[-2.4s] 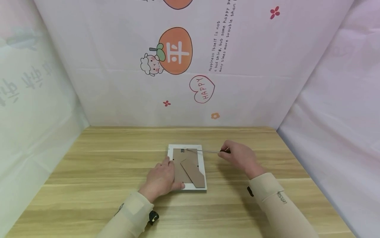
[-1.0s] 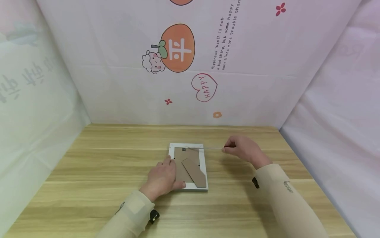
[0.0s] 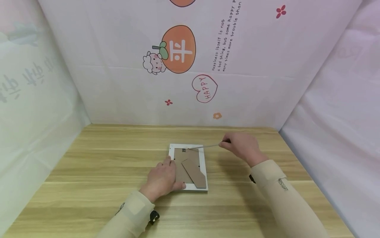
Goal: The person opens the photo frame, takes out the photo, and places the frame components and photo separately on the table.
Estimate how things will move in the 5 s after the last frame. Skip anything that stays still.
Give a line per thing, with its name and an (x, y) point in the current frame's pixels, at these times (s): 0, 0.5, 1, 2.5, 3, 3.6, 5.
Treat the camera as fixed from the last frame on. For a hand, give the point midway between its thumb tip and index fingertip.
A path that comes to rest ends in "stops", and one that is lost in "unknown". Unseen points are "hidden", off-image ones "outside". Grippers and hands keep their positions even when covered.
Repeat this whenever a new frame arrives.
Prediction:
right hand: (226, 146) (226, 142) (225, 141) (227, 143) (227, 144) (231, 154) (228, 154)

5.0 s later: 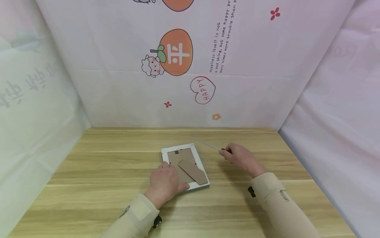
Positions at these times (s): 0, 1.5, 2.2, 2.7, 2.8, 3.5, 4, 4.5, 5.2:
left hand: (182, 182) (175, 172) (175, 176) (175, 177) (175, 177) (175, 182) (172, 175) (172, 169) (171, 175)

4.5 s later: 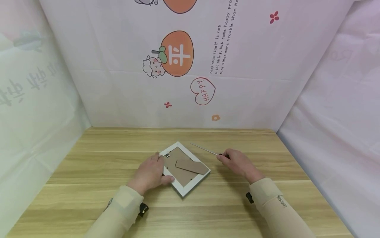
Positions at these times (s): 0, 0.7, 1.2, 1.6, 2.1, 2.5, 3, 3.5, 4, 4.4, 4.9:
left hand: (172, 168) (171, 174) (172, 177) (171, 180) (171, 184) (172, 174) (173, 176) (174, 182) stops

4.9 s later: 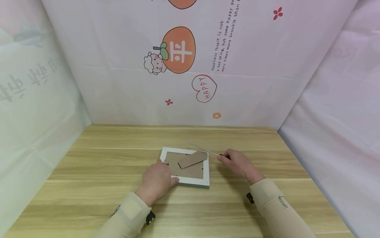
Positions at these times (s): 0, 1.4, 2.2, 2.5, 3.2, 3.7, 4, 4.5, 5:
left hand: (175, 179) (174, 174) (174, 173) (175, 174) (175, 176) (175, 174) (173, 176) (172, 171) (172, 171)

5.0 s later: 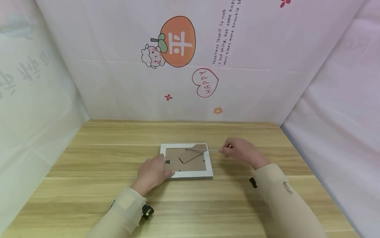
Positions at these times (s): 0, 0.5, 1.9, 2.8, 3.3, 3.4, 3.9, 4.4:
right hand: (226, 152) (226, 158) (229, 151) (227, 159) (226, 152) (226, 151) (226, 143) (226, 144)

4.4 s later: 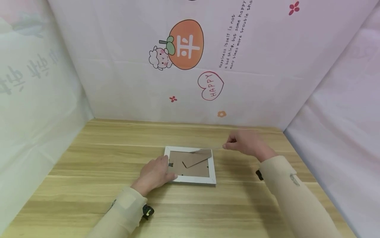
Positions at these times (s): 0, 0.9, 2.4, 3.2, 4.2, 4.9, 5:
black-handled screwdriver: (218, 147) (218, 154) (219, 150) (218, 150) (212, 138) (216, 144) (217, 145)
right hand: (230, 148) (230, 156) (232, 152) (230, 152) (223, 135) (229, 145) (231, 146)

